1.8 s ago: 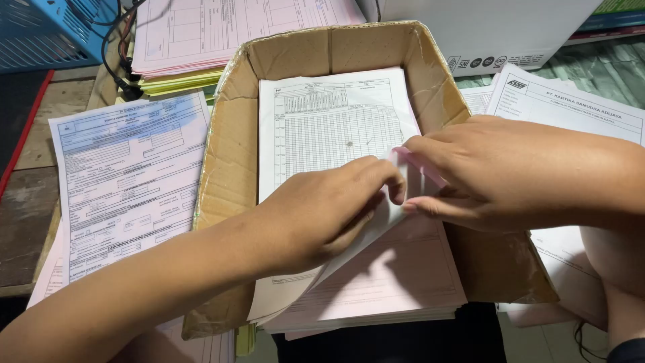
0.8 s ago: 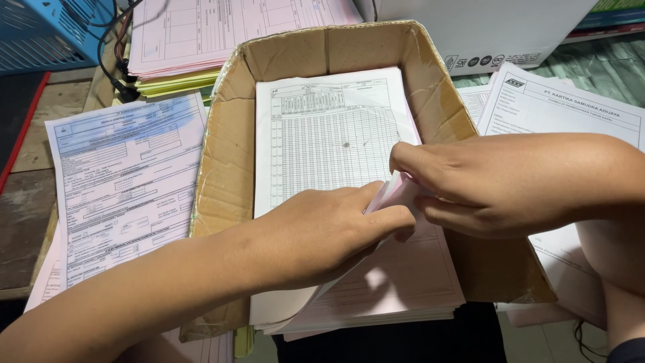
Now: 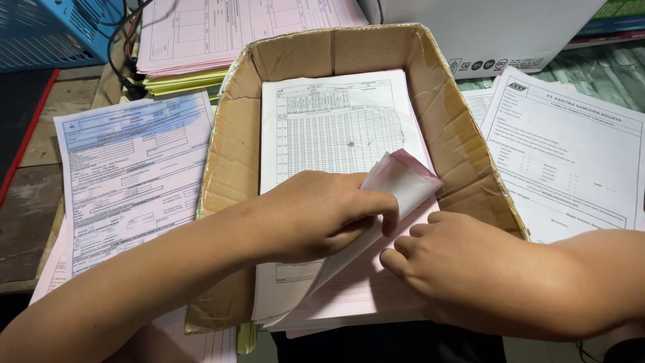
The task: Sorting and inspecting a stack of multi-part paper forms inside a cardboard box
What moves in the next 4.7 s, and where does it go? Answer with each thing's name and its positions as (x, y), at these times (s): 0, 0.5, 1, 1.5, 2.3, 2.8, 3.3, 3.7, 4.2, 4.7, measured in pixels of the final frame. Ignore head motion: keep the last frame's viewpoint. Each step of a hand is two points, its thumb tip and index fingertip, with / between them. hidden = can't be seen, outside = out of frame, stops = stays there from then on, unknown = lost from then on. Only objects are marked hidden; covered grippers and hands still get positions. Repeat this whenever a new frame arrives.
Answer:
left hand: (367, 226)/(388, 226) (381, 260)/(372, 252) (371, 240)/(350, 236) (372, 241)/(352, 235) (374, 230)/(375, 235) (372, 239)/(350, 236) (374, 232)/(404, 205) (379, 248)/(387, 237) (399, 222)/(394, 195) (372, 237)/(374, 235)
right hand: (416, 277)/(406, 263) (416, 232)/(442, 233) (428, 309)/(395, 259) (411, 275)/(416, 273) (401, 238)/(409, 240) (433, 213)/(381, 133) (423, 218)/(425, 133) (412, 213)/(431, 205) (401, 213)/(430, 202) (398, 195)/(429, 189)

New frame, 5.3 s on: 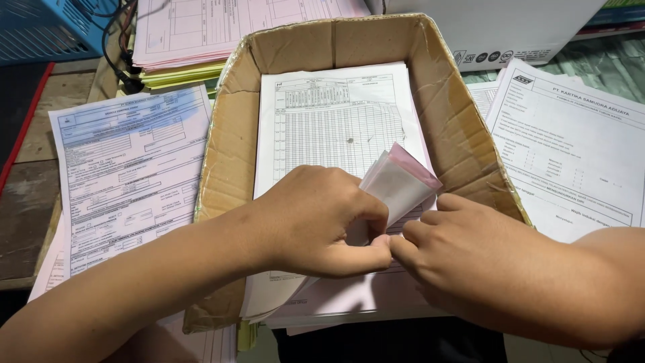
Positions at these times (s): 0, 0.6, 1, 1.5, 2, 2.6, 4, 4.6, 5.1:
left hand: (385, 247)/(366, 247) (374, 238)/(351, 239) (394, 275)/(364, 250) (375, 235)/(350, 233) (375, 234)/(349, 233) (375, 237)/(349, 236) (373, 235)/(347, 236) (387, 227)/(357, 233) (381, 219)/(407, 165)
right hand: (415, 274)/(405, 250) (412, 288)/(416, 274) (429, 232)/(438, 235) (408, 285)/(407, 274) (407, 257)/(413, 258) (413, 261)/(397, 254) (425, 221)/(459, 206) (420, 193)/(426, 194) (435, 340)/(434, 292)

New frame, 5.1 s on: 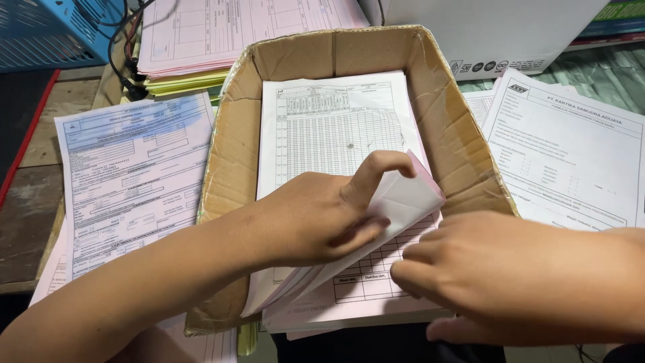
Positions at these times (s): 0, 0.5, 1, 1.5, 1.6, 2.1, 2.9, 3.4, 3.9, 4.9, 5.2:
left hand: (379, 221)/(405, 168) (373, 254)/(381, 246) (381, 251)/(354, 248) (386, 257)/(351, 241) (391, 263)/(357, 243) (376, 235)/(390, 222) (386, 241)/(378, 232) (382, 237)/(387, 222) (373, 260)/(366, 263) (376, 270)/(353, 258) (387, 284)/(350, 261)
right hand: (434, 341)/(433, 293) (420, 288)/(405, 268) (404, 232)/(420, 215) (434, 241)/(432, 215) (428, 224)/(450, 223) (438, 228)/(431, 212) (428, 221)/(425, 218) (415, 195)/(437, 166) (411, 217)/(445, 181) (416, 237)/(430, 226) (422, 222)/(445, 217)

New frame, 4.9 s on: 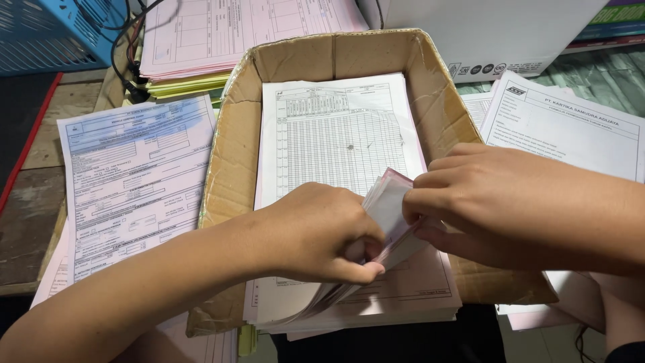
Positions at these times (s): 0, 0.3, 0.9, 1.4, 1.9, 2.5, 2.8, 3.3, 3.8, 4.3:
left hand: (376, 271)/(354, 259) (387, 285)/(350, 262) (361, 253)/(396, 242) (382, 269)/(373, 264) (379, 263)/(370, 257) (383, 275)/(360, 255) (393, 259)/(360, 243) (379, 243)/(375, 246) (368, 247)/(376, 254) (386, 275)/(391, 248)
right hand: (416, 238)/(429, 228) (421, 223)/(444, 218) (427, 291)/(427, 266) (450, 255)/(437, 254) (421, 236)/(442, 233) (432, 221)/(445, 218) (422, 204)/(455, 207) (432, 187)/(449, 165) (435, 315)/(431, 261) (445, 241)/(424, 237)

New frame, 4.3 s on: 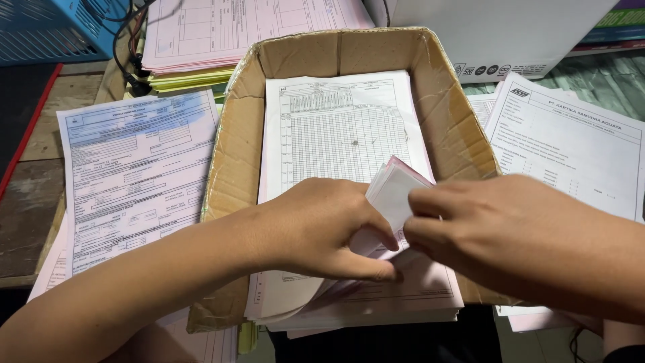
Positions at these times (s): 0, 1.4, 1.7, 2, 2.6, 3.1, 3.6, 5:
left hand: (390, 274)/(394, 247) (398, 231)/(347, 231) (394, 247)/(348, 226) (391, 254)/(361, 230) (399, 258)/(348, 223) (395, 209)/(357, 232) (401, 216)/(371, 229) (389, 233)/(365, 233)
right hand: (448, 242)/(427, 237) (436, 199)/(462, 198) (434, 199)/(433, 190) (432, 221)/(418, 184) (424, 209)/(429, 200) (432, 203)/(414, 197) (427, 212)/(435, 205) (417, 209)/(429, 196)

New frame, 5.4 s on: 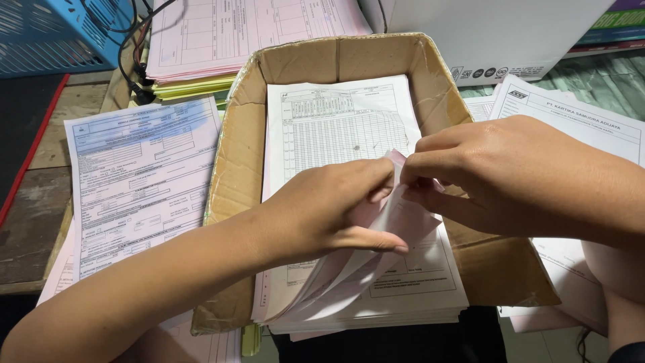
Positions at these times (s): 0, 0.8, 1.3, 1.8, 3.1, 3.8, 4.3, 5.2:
left hand: (403, 253)/(390, 195) (407, 216)/(400, 146) (379, 212)/(401, 201) (379, 227)/(389, 233) (388, 246)/(366, 231) (391, 223)/(393, 226) (395, 223)/(374, 219) (389, 223)/(353, 213)
right hand: (420, 195)/(414, 189) (416, 200)/(423, 201) (448, 246)/(460, 189) (435, 323)/(416, 261) (425, 227)/(424, 192) (431, 208)/(435, 192) (418, 209)/(420, 200) (420, 199)/(415, 190)

